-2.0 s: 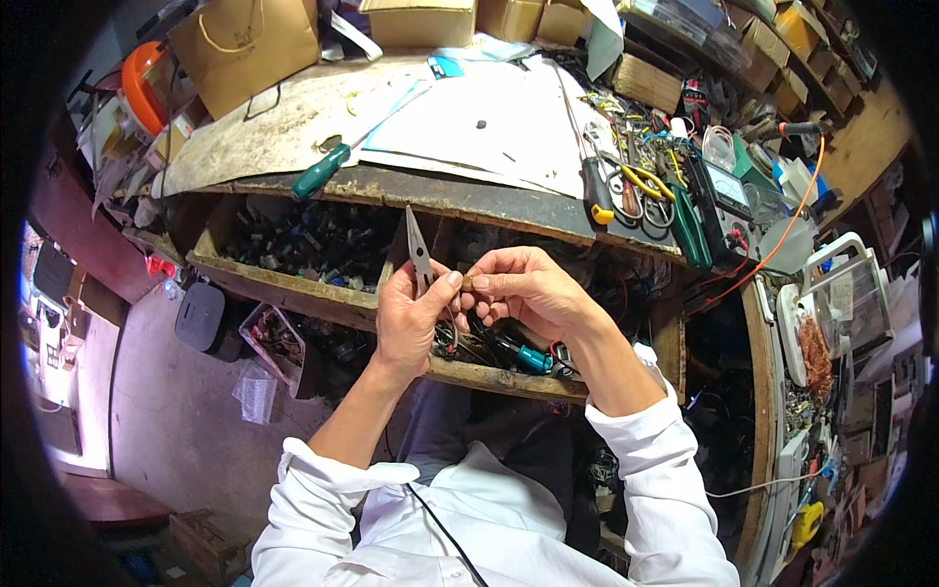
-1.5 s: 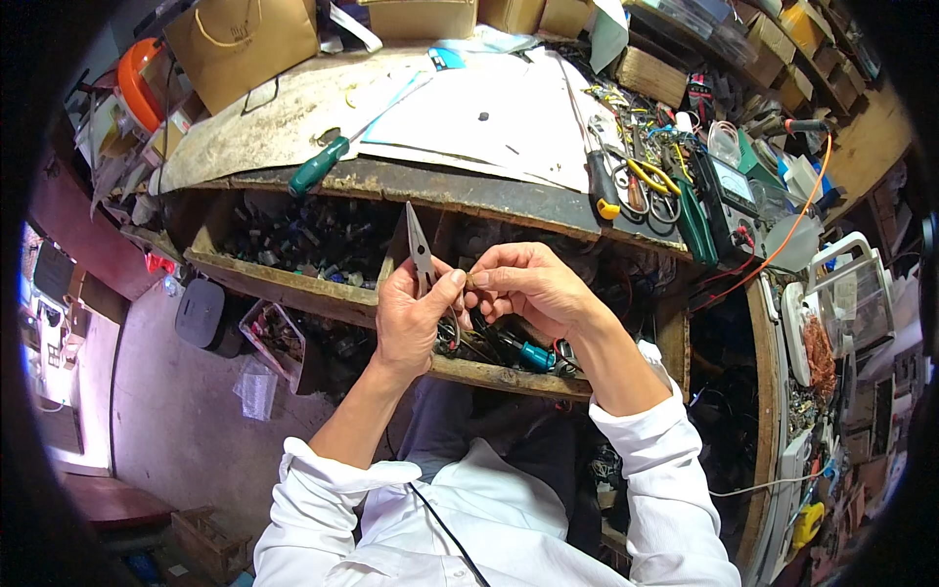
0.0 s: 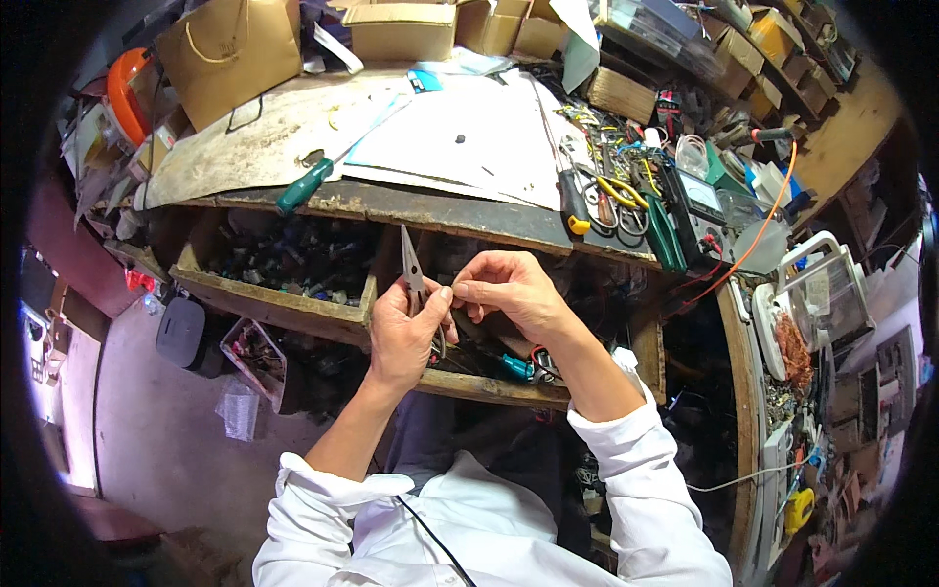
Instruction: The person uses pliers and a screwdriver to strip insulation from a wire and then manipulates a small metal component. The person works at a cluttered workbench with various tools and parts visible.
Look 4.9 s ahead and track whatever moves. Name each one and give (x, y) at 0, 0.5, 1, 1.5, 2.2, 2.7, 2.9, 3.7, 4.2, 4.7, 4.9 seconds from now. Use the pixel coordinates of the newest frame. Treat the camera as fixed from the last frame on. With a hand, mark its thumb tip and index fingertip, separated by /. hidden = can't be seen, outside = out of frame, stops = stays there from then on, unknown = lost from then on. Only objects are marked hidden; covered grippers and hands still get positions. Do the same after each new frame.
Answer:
small brownish metal component: (452, 292) (456, 278) (443, 274) (447, 278) (461, 299) (461, 299) (461, 302) (466, 300) (461, 295) stops
left hand: (446, 288)/(444, 294) (448, 277)/(446, 289) (438, 273)/(442, 283) (435, 282)/(437, 284) (451, 298)/(453, 294) (452, 300)/(453, 295) (451, 301)/(453, 297) (462, 299)/(462, 297) (454, 294)/(455, 300) stops
right hand: (460, 286)/(458, 286) (548, 185)/(543, 182) (491, 223)/(489, 217) (471, 281)/(464, 269) (468, 300)/(474, 292) (468, 303)/(473, 298) (466, 305)/(472, 300) (462, 307)/(477, 295) (466, 299)/(463, 288) stops

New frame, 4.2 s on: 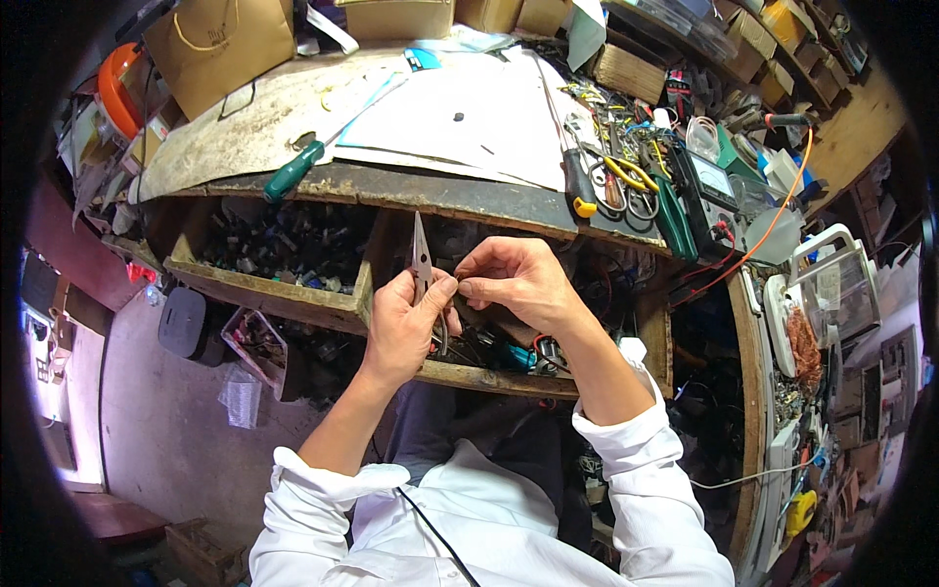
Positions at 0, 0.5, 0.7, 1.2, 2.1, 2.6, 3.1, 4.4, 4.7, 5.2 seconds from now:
steel needle-nose pliers: (423, 270) (421, 270) (416, 269) (410, 265) (487, 133) (464, 137) (451, 144) stops
small brownish metal component: (458, 282) (458, 281) (454, 282) (459, 270) (512, 225) (503, 228) (493, 246) (466, 272) stops
left hand: (450, 281)/(452, 286) (453, 284)/(452, 288) (448, 279)/(446, 283) (445, 276)/(444, 280) (493, 148)/(474, 138) (464, 137)/(445, 127) (486, 246)/(494, 238) (458, 274)/(467, 272) stops
right hand: (463, 286)/(461, 274) (463, 284)/(460, 274) (462, 286)/(458, 279) (466, 273)/(462, 265) (522, 229)/(519, 217) (512, 232)/(508, 222) (507, 246)/(508, 232) (472, 266)/(476, 276) stops

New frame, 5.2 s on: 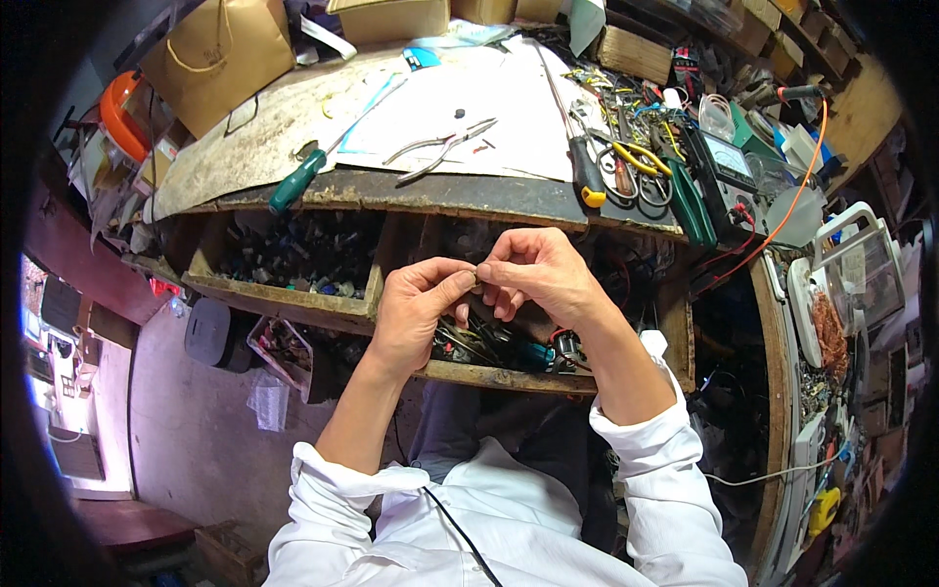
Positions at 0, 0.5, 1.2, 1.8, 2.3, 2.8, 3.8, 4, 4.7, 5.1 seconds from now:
steel needle-nose pliers: (452, 141) (452, 141) (452, 141) (454, 142) (415, 92) (416, 269) (470, 294) (473, 287) (483, 268) (479, 273)
small brownish metal component: (477, 273) (480, 269) (481, 269) (485, 255) (482, 248) (484, 243) (476, 245) (487, 234) hidden hidden
small black magnet: (459, 113) (459, 113) (459, 113) (459, 113) (440, 67) (443, 236) hidden hidden hidden (554, 201)
left hand: (469, 275)/(478, 273) (472, 272)/(477, 269) (474, 274)/(474, 267) (444, 152)/(422, 150) (411, 107)/(390, 118) (378, 281)/(420, 285) (452, 312)/(476, 318) (452, 303)/(476, 317) (468, 283)/(483, 298) (465, 285)/(478, 305)
right hand: (482, 268)/(488, 276) (485, 258)/(485, 268) (483, 265)/(486, 274) (488, 252)/(493, 260) (486, 247)/(492, 255) (489, 244)/(497, 253) (482, 258)/(494, 254) (496, 243)/(509, 240) (565, 163)/(566, 165) (581, 177)/(587, 179)

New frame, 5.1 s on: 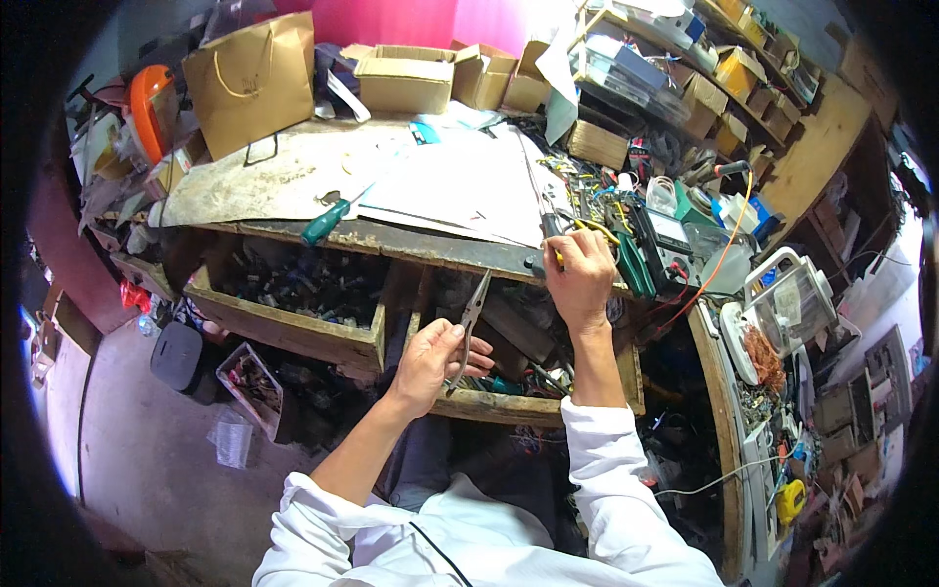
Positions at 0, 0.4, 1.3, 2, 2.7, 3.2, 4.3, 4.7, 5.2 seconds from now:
steel needle-nose pliers: (471, 314) (475, 318) (477, 319) (482, 319) (482, 322) (481, 321) (462, 303) (457, 299) (453, 299)
yellow-handled cutting pliers: (594, 230) (594, 230) (594, 230) (594, 230) (594, 230) (594, 230) (590, 227) (614, 199) (511, 276)
small brownish metal component: hidden hidden (508, 275) (502, 280) (504, 282) (504, 281) (480, 265) (475, 262) (471, 263)
left hand: (459, 324)/(466, 342) (461, 327)/(468, 345) (457, 327)/(471, 347) (461, 330)/(474, 350) (462, 330)/(469, 351) (458, 326)/(465, 351) (465, 315)/(466, 340) (455, 304)/(460, 325) (453, 308)/(457, 328)
right hand: (551, 245)/(556, 247) (546, 259)/(547, 260) (511, 276)/(521, 287) (506, 286)/(514, 290) (512, 289)/(520, 289) (508, 290)/(516, 291) (578, 223)/(594, 222) (611, 200)/(618, 207) (509, 283)/(526, 281)

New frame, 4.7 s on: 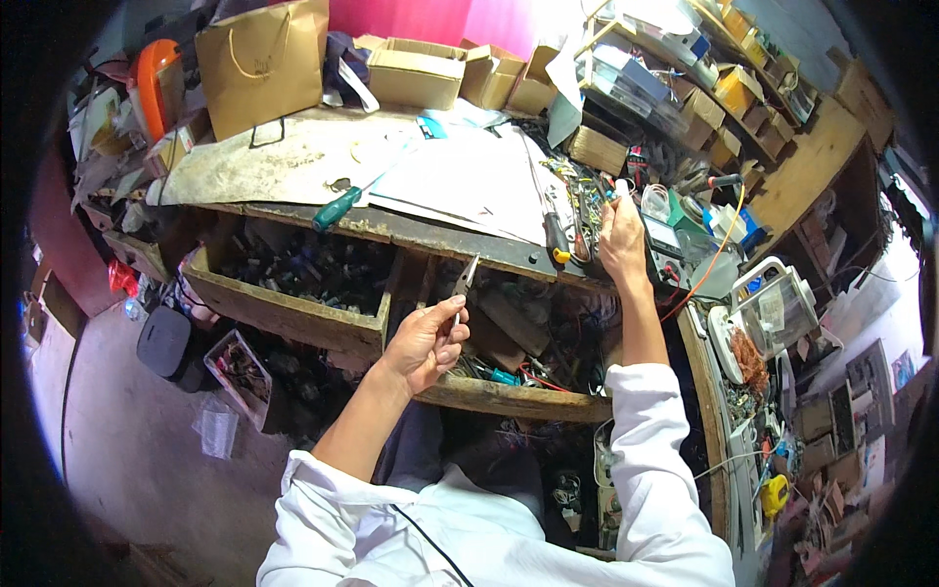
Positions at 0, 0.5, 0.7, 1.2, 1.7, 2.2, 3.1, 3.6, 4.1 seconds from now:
steel needle-nose pliers: (461, 291) (458, 291) (458, 289) (458, 292) (460, 292) (453, 293) (465, 276) (461, 275) (457, 272)
yellow-handled cutting pliers: (610, 203) (511, 271) (503, 272) (502, 273) (500, 274) (480, 276) (489, 260) (488, 260) (557, 243)
small brownish metal component: (478, 255) (474, 257) (473, 256) (473, 261) (474, 259) (462, 248) (476, 228) (471, 232) (464, 230)
left hand: (458, 295)/(462, 316) (456, 299)/(459, 319) (456, 298)/(460, 319) (456, 297)/(460, 318) (463, 301)/(464, 324) (462, 310)/(465, 329) (479, 287)/(468, 311) (468, 290)/(470, 309) (470, 286)/(467, 307)
right hand: (606, 203)/(613, 210) (508, 278)/(525, 276) (502, 280)/(514, 276) (504, 282)/(513, 277) (503, 283)/(512, 283) (475, 294)/(490, 294) (483, 267)/(489, 280) (477, 273)/(490, 279) (552, 252)/(564, 256)

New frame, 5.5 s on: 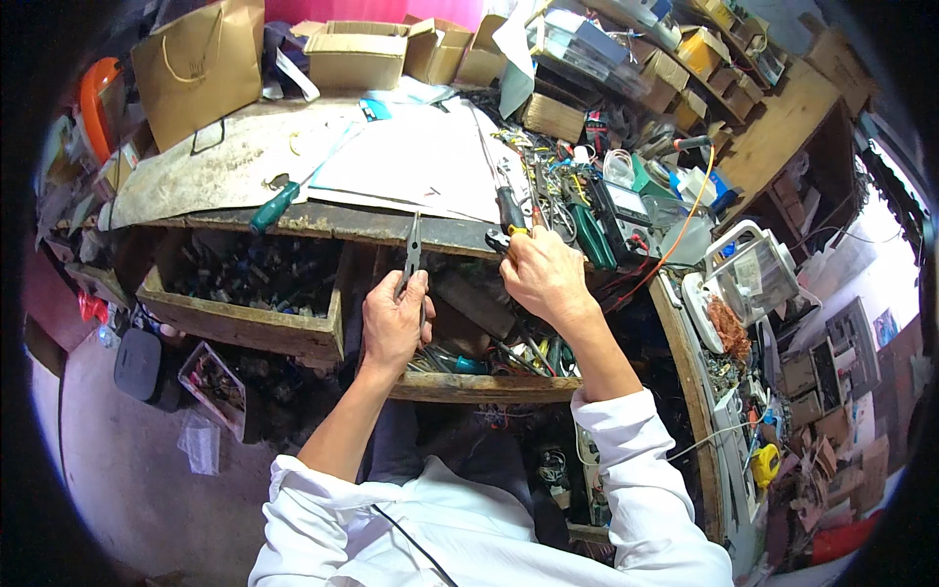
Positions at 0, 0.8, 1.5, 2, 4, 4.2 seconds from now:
steel needle-nose pliers: (411, 261) (412, 239) (415, 214) (415, 191) (411, 266) (392, 270)
yellow-handled cutting pliers: (509, 248) (501, 233) (477, 252) (496, 207) (576, 206) (558, 195)
small brownish metal component: (417, 214) (416, 188) (423, 155) (434, 145) (419, 221) (395, 223)
small black magnet: (491, 235) (490, 220) (437, 241) hidden (430, 227) (430, 227)
left hand: (424, 273)/(424, 296) (428, 250)/(429, 271) (444, 244)/(433, 234) (429, 216)/(415, 213) (407, 283)/(422, 296) (398, 287)/(411, 295)
right hand: (510, 258)/(526, 259) (512, 235)/(516, 226) (476, 271)/(489, 271) (488, 218)/(495, 223) (532, 213)/(540, 211) (538, 206)/(549, 207)

